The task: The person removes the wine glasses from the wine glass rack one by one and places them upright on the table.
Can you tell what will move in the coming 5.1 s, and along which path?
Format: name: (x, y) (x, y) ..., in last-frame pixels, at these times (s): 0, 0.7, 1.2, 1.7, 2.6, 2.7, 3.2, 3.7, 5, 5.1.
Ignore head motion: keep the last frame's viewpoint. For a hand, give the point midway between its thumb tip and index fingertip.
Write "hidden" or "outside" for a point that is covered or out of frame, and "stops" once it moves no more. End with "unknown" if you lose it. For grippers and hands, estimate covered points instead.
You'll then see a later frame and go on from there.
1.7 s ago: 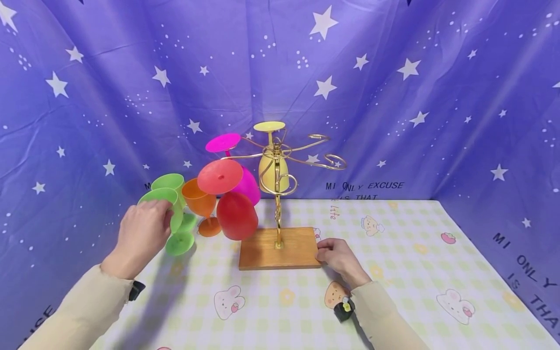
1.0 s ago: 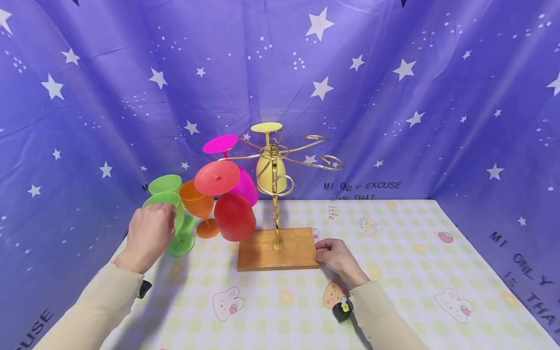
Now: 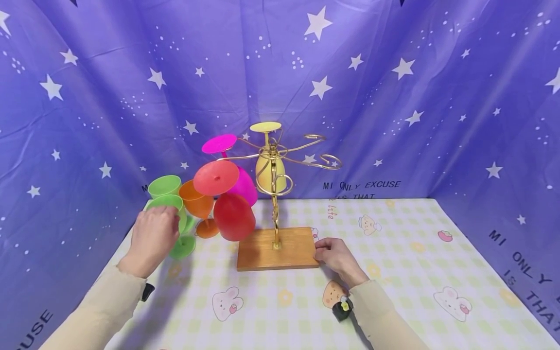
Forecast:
left hand: (179, 221) (183, 213) (193, 210) (204, 205) (205, 193) (205, 191) (210, 187) (211, 184) (207, 170) (209, 170)

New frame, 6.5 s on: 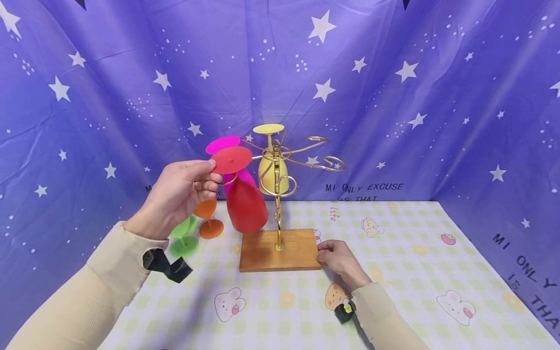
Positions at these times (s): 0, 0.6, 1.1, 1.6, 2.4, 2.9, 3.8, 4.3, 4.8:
red plastic wine glass: (242, 193) (246, 197) (245, 205) (246, 219) (249, 241) (255, 243) (264, 239) (269, 236) (274, 235)
left hand: (225, 166) (234, 175) (229, 190) (231, 203) (234, 222) (235, 228) (238, 228) (239, 230) (239, 233)
right hand: (326, 255) (325, 255) (325, 254) (325, 254) (325, 255) (325, 247) (308, 242) (308, 243) (314, 238)

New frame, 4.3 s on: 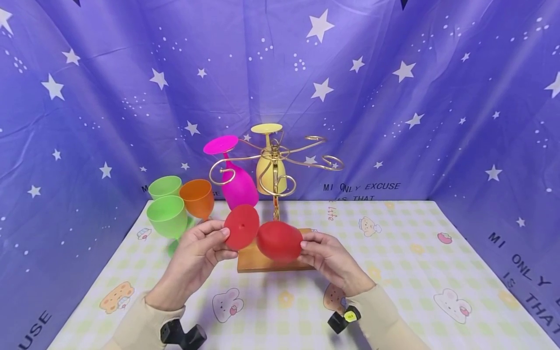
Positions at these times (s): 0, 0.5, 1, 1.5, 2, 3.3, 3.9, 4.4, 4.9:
red plastic wine glass: (268, 236) (272, 235) (275, 236) (283, 234) (289, 232) (322, 224) (335, 212) (343, 197) (349, 189)
left hand: (237, 230) (237, 233) (236, 237) (240, 242) (243, 248) (243, 260) stops
right hand: (307, 243) (312, 238) (317, 235) (325, 232) (332, 230) (361, 222) (368, 207) (372, 190) (372, 181)

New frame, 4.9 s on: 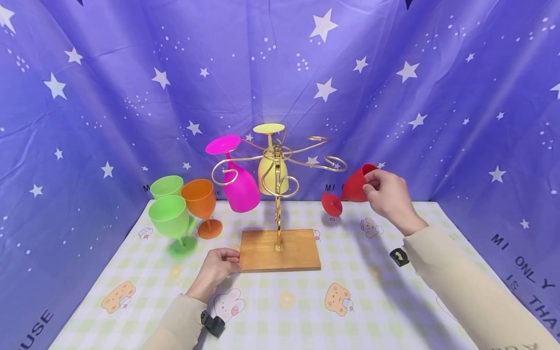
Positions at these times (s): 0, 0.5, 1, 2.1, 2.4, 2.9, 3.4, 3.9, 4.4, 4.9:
red plastic wine glass: (352, 190) (356, 187) (356, 191) (356, 199) stops
right hand: (374, 182) (371, 182) (369, 187) (368, 191) (368, 193) (365, 195) (363, 195) (362, 195) (362, 194) (358, 195)

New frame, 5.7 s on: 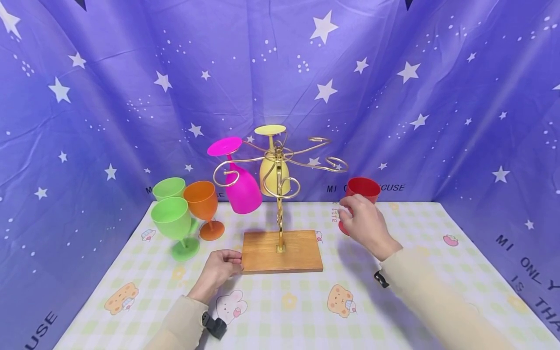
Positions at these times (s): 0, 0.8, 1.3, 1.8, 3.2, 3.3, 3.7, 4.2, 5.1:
left hand: (248, 265) (241, 250) (240, 237) (236, 224) (223, 191) (222, 188) (223, 177) (223, 166) (224, 153)
right hand: (349, 208) (345, 218) (343, 223) (340, 229) (332, 244) (331, 246) (327, 252) stops

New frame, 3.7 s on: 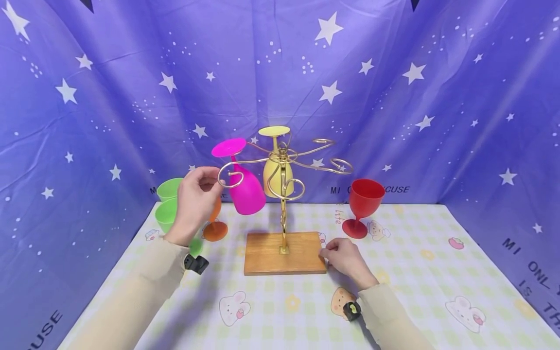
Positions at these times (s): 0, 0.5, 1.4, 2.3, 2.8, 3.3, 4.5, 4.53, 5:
left hand: (227, 178) (227, 167) (229, 154) (227, 153) (229, 151) (231, 147) (234, 143) stops

